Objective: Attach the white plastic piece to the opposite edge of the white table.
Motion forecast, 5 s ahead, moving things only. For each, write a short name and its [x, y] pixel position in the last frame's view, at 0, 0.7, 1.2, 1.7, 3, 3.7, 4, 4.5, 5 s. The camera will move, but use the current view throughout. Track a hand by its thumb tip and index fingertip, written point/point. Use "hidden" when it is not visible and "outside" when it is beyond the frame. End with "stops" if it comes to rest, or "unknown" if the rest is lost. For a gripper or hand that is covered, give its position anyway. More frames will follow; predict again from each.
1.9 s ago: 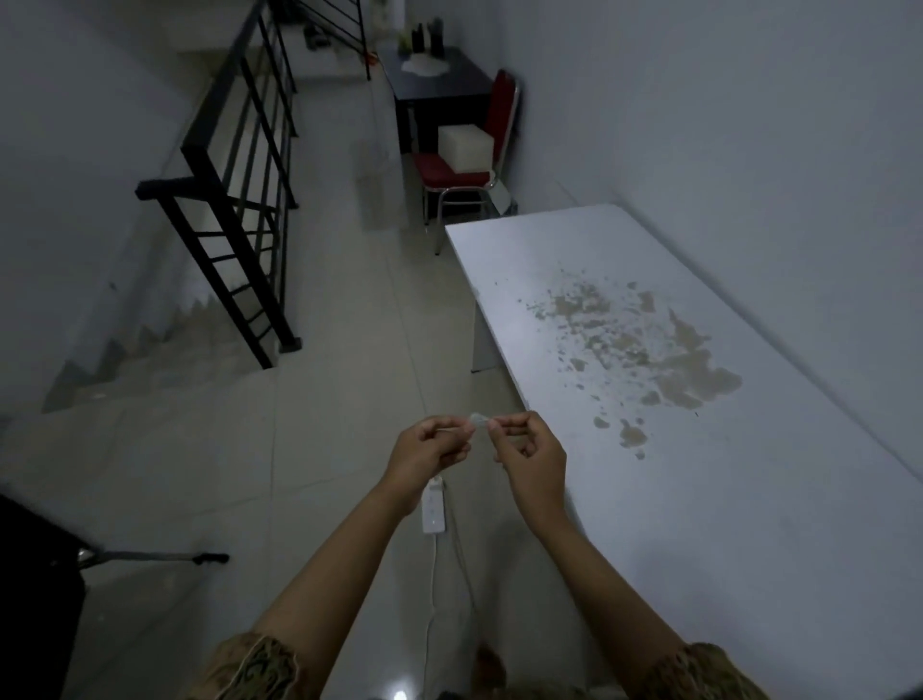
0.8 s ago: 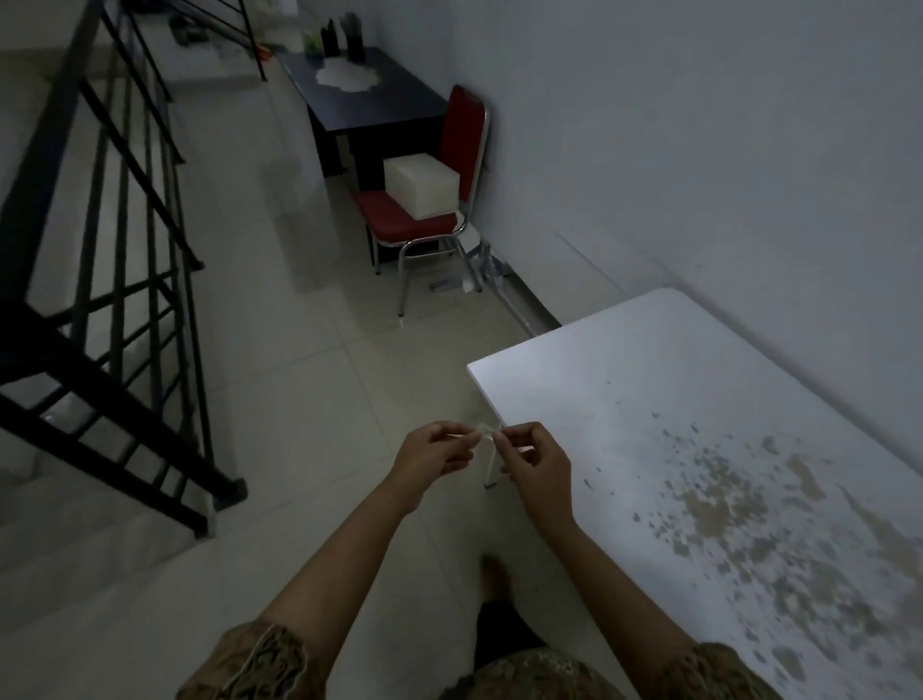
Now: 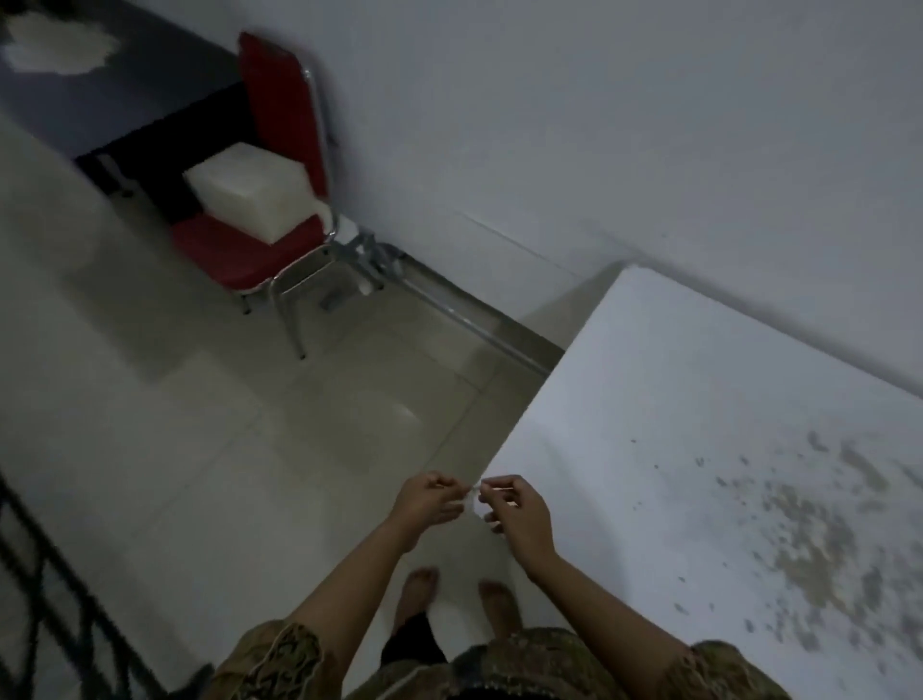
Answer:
left hand: [468, 487]/[464, 488] [462, 483]/[466, 482] [460, 495]/[463, 494] [463, 495]/[463, 494] [468, 504]/[465, 499] [481, 489]/[472, 487] [476, 490]/[470, 497] [487, 478]/[483, 490] [473, 499]/[476, 491]
right hand: [487, 487]/[485, 490] [471, 498]/[473, 520] [466, 509]/[467, 519] [470, 515]/[474, 525] [473, 505]/[467, 515] [476, 504]/[470, 513] [476, 504]/[474, 515] [481, 494]/[477, 507] [481, 503]/[478, 512]

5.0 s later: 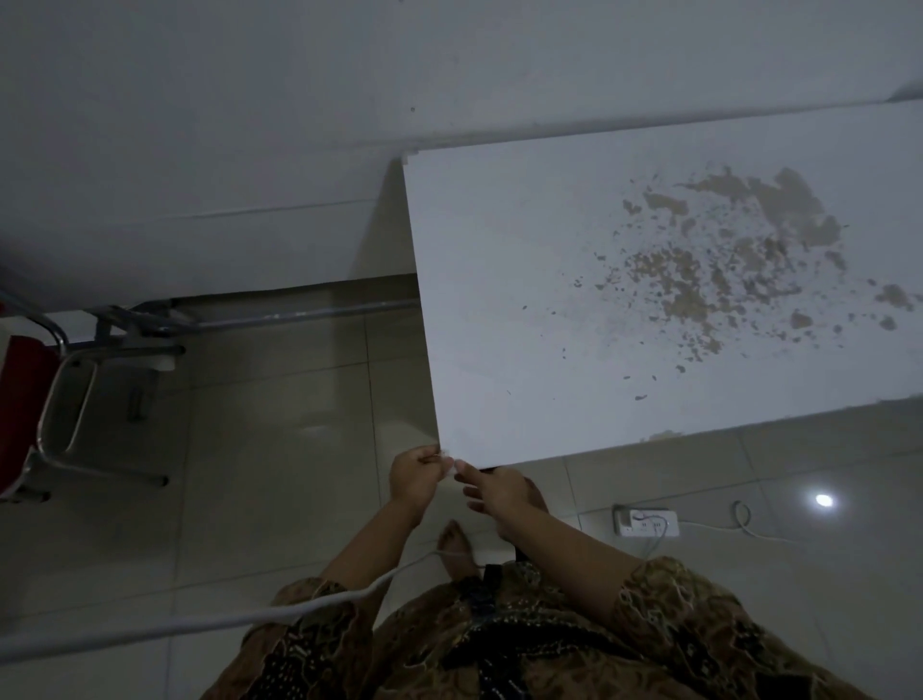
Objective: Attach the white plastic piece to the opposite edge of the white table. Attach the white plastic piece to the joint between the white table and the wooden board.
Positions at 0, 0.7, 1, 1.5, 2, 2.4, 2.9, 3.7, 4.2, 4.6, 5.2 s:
left hand: [449, 464]/[445, 455] [452, 469]/[445, 452] [453, 465]/[450, 455] [441, 430]/[424, 429] [805, 430]/[811, 416] outside outside outside outside outside outside
right hand: [460, 462]/[461, 469] [458, 468]/[461, 469] [460, 466]/[460, 469] [493, 477]/[490, 481] [846, 516]/[818, 506] outside outside outside outside outside outside

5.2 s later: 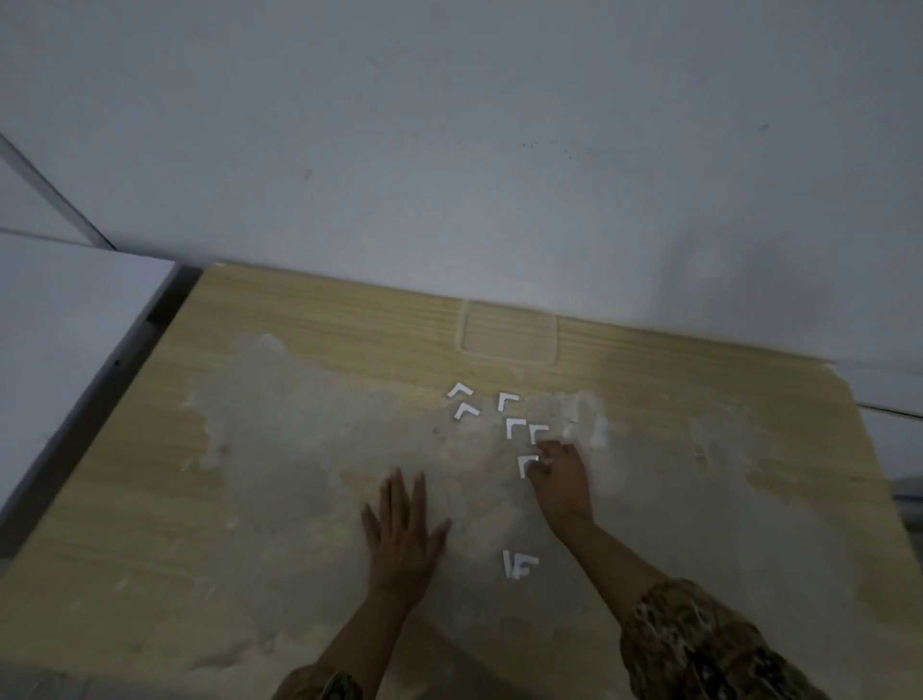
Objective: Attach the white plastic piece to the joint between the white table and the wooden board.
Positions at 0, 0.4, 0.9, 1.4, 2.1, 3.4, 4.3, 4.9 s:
translucent L-shaped corner protector: [526, 463] [516, 478] [512, 484] [542, 465] [549, 448] [492, 444] [239, 354] [151, 316]
white L-shaped backing paper: hidden hidden hidden hidden [584, 520] [507, 633] hidden hidden
left hand: [443, 521]/[416, 487] [450, 514]/[412, 470] [496, 463]/[512, 463] [529, 473]/[541, 448] [533, 448]/[540, 412] [493, 475]/[460, 400] [189, 359]/[198, 347] [88, 311]/[95, 303]
right hand: [536, 467]/[537, 450] [530, 484]/[535, 486] [528, 492]/[536, 487] [559, 479]/[569, 467] [579, 457]/[582, 459] [526, 437]/[504, 447] [241, 365]/[244, 347] [144, 324]/[146, 322]

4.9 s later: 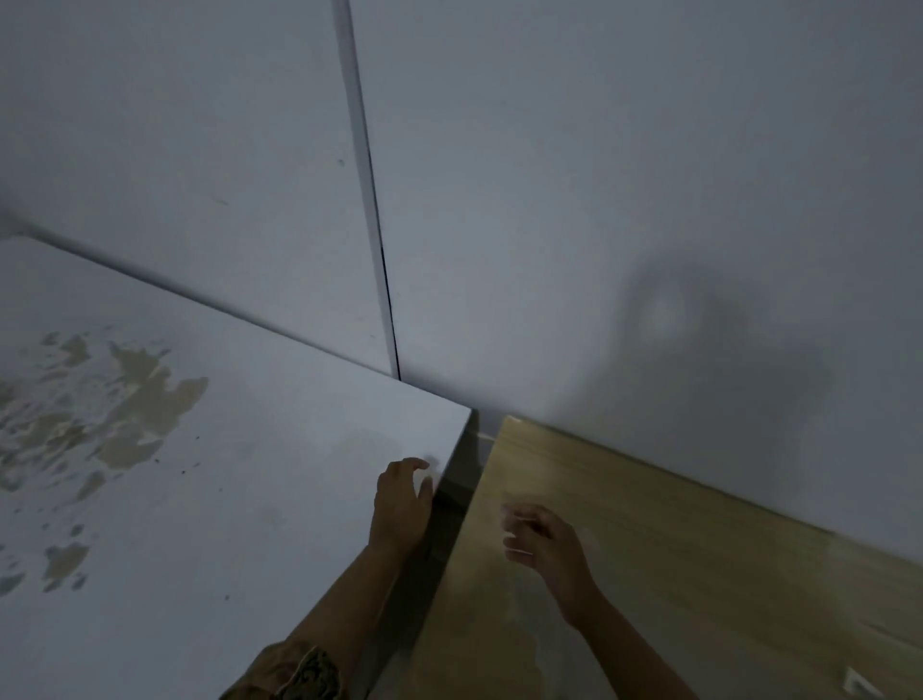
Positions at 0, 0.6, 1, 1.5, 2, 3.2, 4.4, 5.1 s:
translucent L-shaped corner protector: [509, 509] [464, 399] [465, 404] stops
left hand: [428, 478]/[427, 465] [446, 408]/[450, 394] [454, 412]/[454, 396] [464, 415]/[458, 398] [464, 417]/[458, 400] [470, 402]/[459, 403] [467, 396]/[458, 403] [465, 396]/[457, 406]
right hand: [509, 523]/[504, 516] [470, 406]/[466, 407] [468, 413]/[465, 404] [466, 410]/[466, 407] [464, 406]/[465, 413] [460, 417]/[465, 423] [462, 418]/[461, 421] [465, 411]/[463, 420]

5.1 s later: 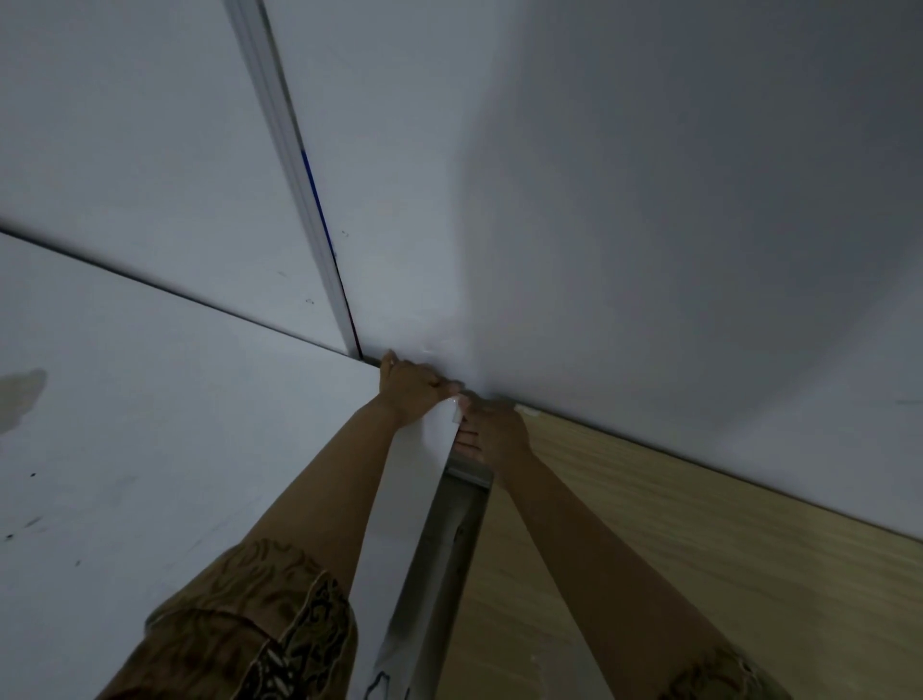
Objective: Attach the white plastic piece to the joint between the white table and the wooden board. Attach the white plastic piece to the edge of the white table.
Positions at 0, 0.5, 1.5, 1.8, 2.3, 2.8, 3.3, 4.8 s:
left hand: [457, 380]/[443, 388] [457, 382]/[442, 390] [636, 666]/[658, 646] outside outside outside outside outside
right hand: [459, 404]/[455, 412] [454, 420]/[454, 421] outside outside outside outside outside outside

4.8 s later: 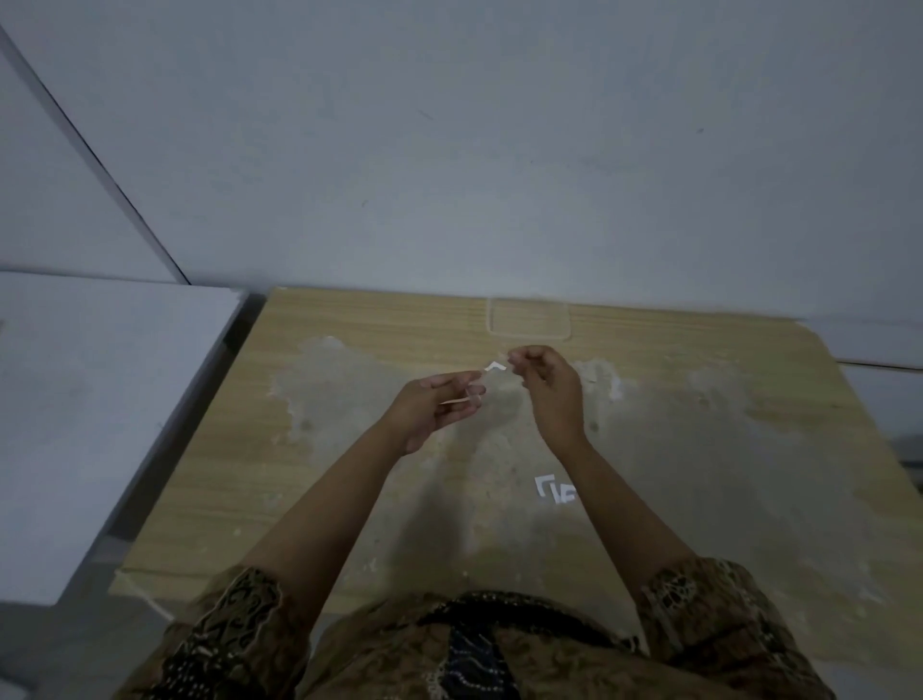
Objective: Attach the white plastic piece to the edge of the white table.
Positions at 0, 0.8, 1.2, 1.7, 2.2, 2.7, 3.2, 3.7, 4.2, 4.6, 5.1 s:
translucent L-shaped corner protector: [483, 377] [494, 418] [466, 392] [362, 407] [181, 474] [76, 581] [73, 604] stops
white L-shaped backing paper: [496, 367] [534, 458] [534, 458] [534, 458] [534, 458] hidden hidden hidden hidden hidden hidden
left hand: [466, 379]/[479, 377] [493, 405]/[502, 400] [474, 406]/[451, 358] [345, 410]/[324, 388] [142, 482]/[158, 477] [32, 593]/[50, 589] [27, 608]/[37, 615] [30, 608]/[39, 610] [32, 602]/[34, 608] [35, 601]/[45, 608] [39, 605]/[43, 605]
right hand: [514, 357]/[512, 358] [551, 449]/[549, 447] [480, 379]/[474, 389] [364, 405]/[366, 400] [159, 467]/[170, 459] [52, 570]/[61, 563] [55, 595]/[49, 602] [69, 590]/[74, 594] [73, 584]/[53, 589] [69, 589]/[48, 592] [57, 595]/[46, 592]

